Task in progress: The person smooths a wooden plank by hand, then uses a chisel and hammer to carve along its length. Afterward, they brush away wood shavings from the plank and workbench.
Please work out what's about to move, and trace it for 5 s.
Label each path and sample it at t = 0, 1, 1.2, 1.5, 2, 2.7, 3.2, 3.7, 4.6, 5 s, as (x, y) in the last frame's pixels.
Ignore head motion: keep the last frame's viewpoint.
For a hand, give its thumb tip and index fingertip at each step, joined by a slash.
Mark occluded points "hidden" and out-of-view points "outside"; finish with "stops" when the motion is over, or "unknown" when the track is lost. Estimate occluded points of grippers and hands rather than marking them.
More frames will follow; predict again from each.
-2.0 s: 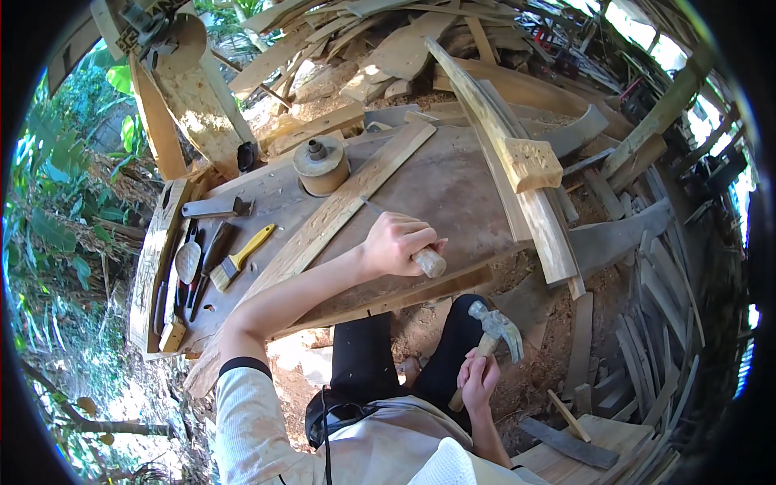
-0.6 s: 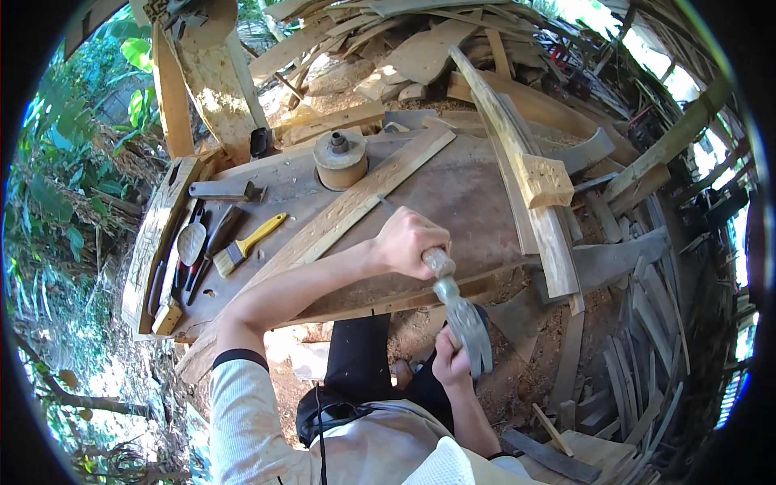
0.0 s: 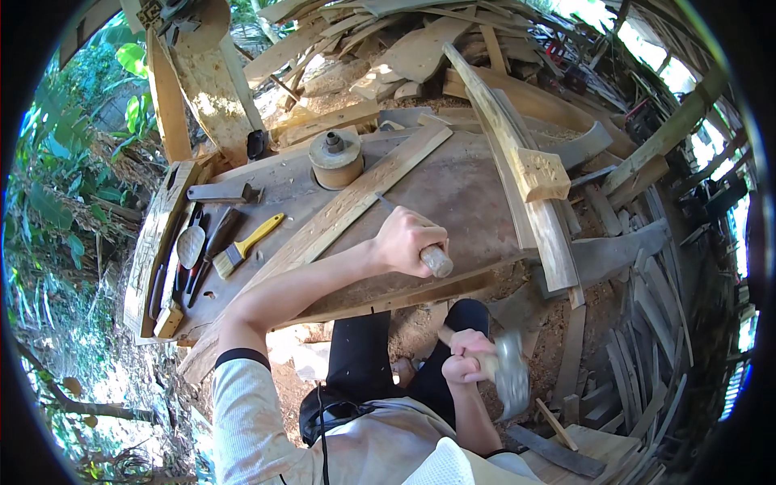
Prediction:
wooden-handled chisel: (418, 241) (409, 238) (409, 248) (390, 184) (375, 150) (369, 156) (418, 219) (422, 227) (420, 236) (387, 191)
claw hammer: (492, 364) (460, 360) (467, 358) (472, 362) (469, 359) (461, 353) (490, 362) (458, 314) (467, 318) (486, 346)
left hand: (435, 255)/(432, 249) (435, 245)/(423, 246) (434, 254)/(418, 256) (421, 195)/(404, 201) (400, 163)/(380, 164) (397, 175)/(382, 176) (438, 226)/(420, 222) (443, 222)/(427, 225) (443, 236)/(428, 235) (411, 187)/(401, 194)
right hand: (462, 344)/(456, 347) (433, 354)/(433, 353) (447, 364)/(448, 363) (454, 365)/(455, 363) (455, 362)/(452, 360) (450, 359)/(444, 356) (470, 370)/(460, 352) (445, 321)/(440, 321) (443, 316)/(444, 311) (465, 347)/(460, 351)

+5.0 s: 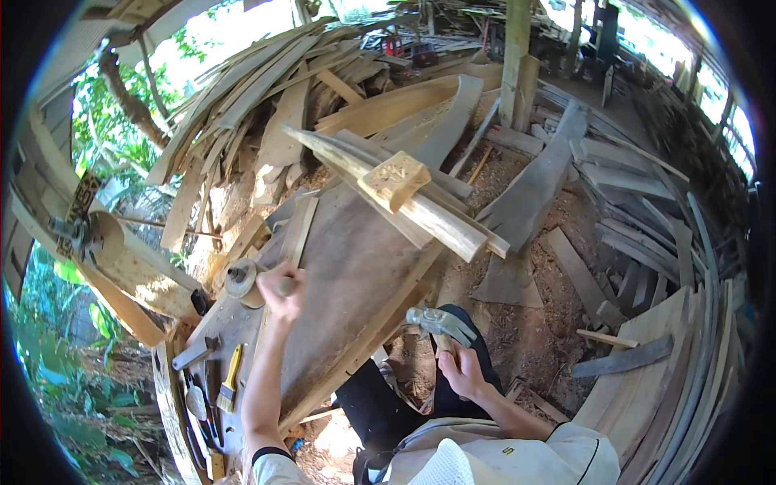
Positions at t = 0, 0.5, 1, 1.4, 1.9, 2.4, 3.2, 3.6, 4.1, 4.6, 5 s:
wooden-handled chisel: (285, 286) (194, 294) (212, 362) (221, 384) stops
claw hammer: (445, 344) (464, 338) (440, 342) (346, 376) (208, 441) (174, 421) (188, 422) stops
yellow-handled paintbrush: (229, 380) (229, 380) (229, 380) (229, 380) (229, 380) (229, 380) (228, 378) (229, 366) (353, 373) (395, 353) (289, 364)
long flat wooden plank: (276, 318) (276, 318) (276, 318) (276, 318) (276, 318) (276, 318) (276, 318) (276, 318) (276, 318) (276, 318) (279, 356)
left hand: (295, 273)/(294, 282) (211, 291)/(200, 302) (225, 372)/(210, 361) (327, 400)/(318, 380) (207, 420)/(207, 420) (182, 397)/(171, 399) (239, 378)/(229, 382) (241, 371)/(233, 371) (336, 395)/(320, 381) (275, 441)/(254, 425) (283, 448)/(244, 441)
right hand: (437, 354)/(437, 360) (469, 346)/(462, 354) (445, 349)/(439, 352) (365, 378)/(355, 359) (352, 422)/(333, 399) (399, 371)/(390, 365) (396, 370)/(388, 365) (394, 373)/(385, 366) (367, 364)/(357, 362) (415, 338)/(406, 340) (310, 358)/(304, 349)

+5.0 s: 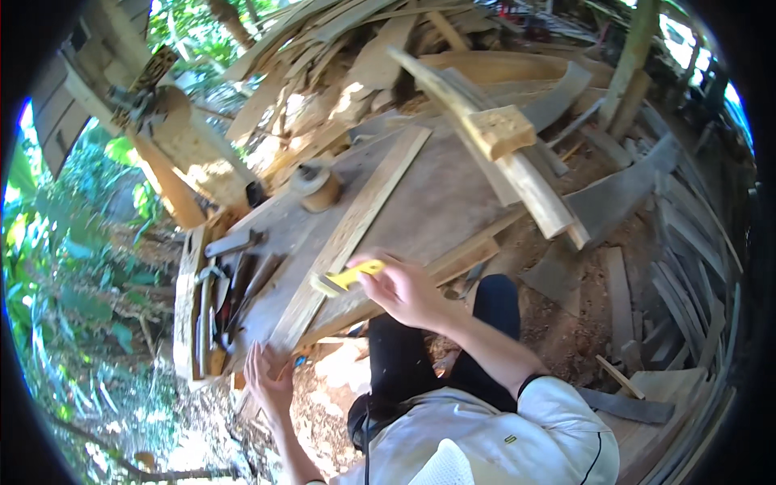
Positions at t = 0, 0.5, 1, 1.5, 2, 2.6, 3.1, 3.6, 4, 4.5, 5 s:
yellow-handled paintbrush: (347, 278) (349, 210) (385, 192) (376, 178) (344, 220) (371, 182) (420, 126) (417, 125) (415, 84) (380, 115) (408, 88)
long flat wooden plank: (325, 267) (324, 269) (334, 257) (330, 250) (319, 257) (327, 260) (336, 259) (324, 265) (308, 265) (352, 277) (350, 283)
left hand: (293, 363)/(256, 345) (297, 362)/(260, 337) (324, 315)/(317, 287) (323, 300)/(307, 276) (314, 298)/(302, 277) (317, 298)/(305, 278) (326, 297)/(313, 275) (316, 298)/(308, 281) (300, 294)/(296, 283) (316, 323)/(316, 310) (329, 328)/(316, 311)
right hand: (366, 278)/(362, 267) (356, 184)/(359, 189) (375, 196)/(384, 198) (367, 192)/(376, 196) (353, 211)/(361, 216) (375, 179)/(377, 177) (421, 116)/(426, 120) (418, 99)/(424, 103) (413, 83)/(422, 88) (375, 104)/(378, 110) (415, 92)/(420, 93)

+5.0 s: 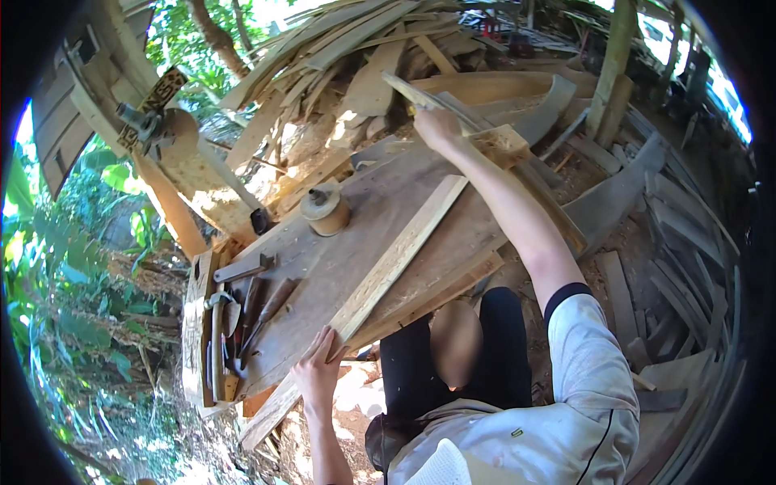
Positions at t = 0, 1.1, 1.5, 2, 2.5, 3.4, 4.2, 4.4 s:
yellow-handled paintbrush: (413, 113) (410, 118) (393, 133) (344, 161) (302, 224) (295, 244) (271, 219) (269, 188)
long flat wooden plank: (363, 303) (370, 301) (375, 302) (357, 314) (364, 313) (354, 321) (359, 317) (361, 315)
right hand: (419, 116)/(424, 118) (409, 116)/(412, 117) (384, 122)/(392, 126) (355, 148)/(356, 150) (293, 197)/(299, 198) (278, 227)/(289, 221) (260, 216)/(269, 210) (257, 207)/(267, 199)

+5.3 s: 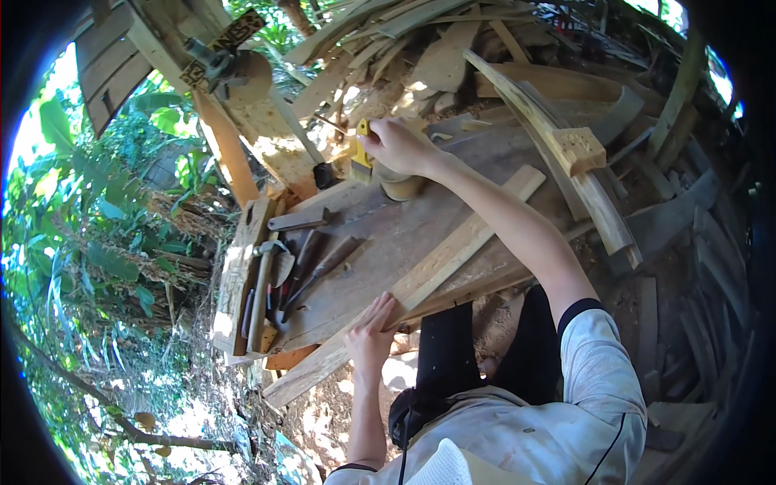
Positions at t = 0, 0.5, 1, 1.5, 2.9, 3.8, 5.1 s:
yellow-handled paintbrush: (361, 153) (444, 174) (461, 179) (525, 187) (575, 210) (556, 220) (470, 310)
long flat wooden plank: (415, 289) (417, 279) (419, 277) (417, 266) (442, 300) (426, 305) (357, 214)
left hand: (394, 320)/(390, 302) (387, 316)/(385, 300) (396, 312)/(395, 297) (381, 308)/(376, 294) (400, 379)/(380, 354) (390, 383)/(383, 361) (362, 326)/(389, 278)
right hand: (360, 137)/(375, 141) (444, 179)/(445, 177) (483, 168)/(485, 171) (545, 189)/(540, 183) (577, 224)/(575, 216) (569, 233)/(564, 224) (492, 310)/(490, 295)

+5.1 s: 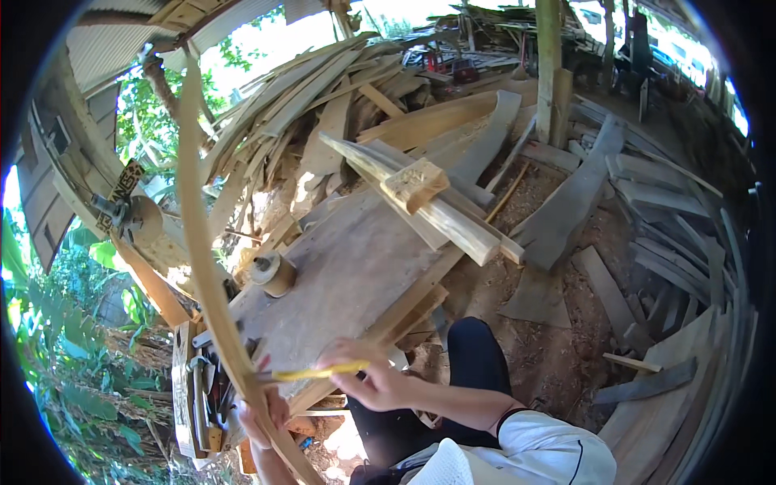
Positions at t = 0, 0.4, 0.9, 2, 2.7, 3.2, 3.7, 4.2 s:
yellow-handled paintbrush: (309, 373) (308, 410) (335, 380) (340, 338) (350, 314) (340, 301) (344, 263) (328, 310)
long flat wooden plank: (221, 321) (168, 397) (227, 438) (263, 432) (228, 408) (258, 428) (260, 419) (260, 412)
left hand: (244, 405)/(271, 365) (213, 410)/(184, 350) outside/(169, 406) outside/(196, 453) (207, 440)/(182, 390) (222, 463)/(243, 454) (224, 462)/(239, 452) (223, 458)/(235, 449)
right hand: (335, 369)/(322, 357) (345, 429)/(330, 422) (356, 369)/(348, 361) (357, 334)/(353, 329) (366, 317)/(362, 307) (353, 298)/(346, 293) (349, 258)/(347, 259) (349, 293)/(343, 289)

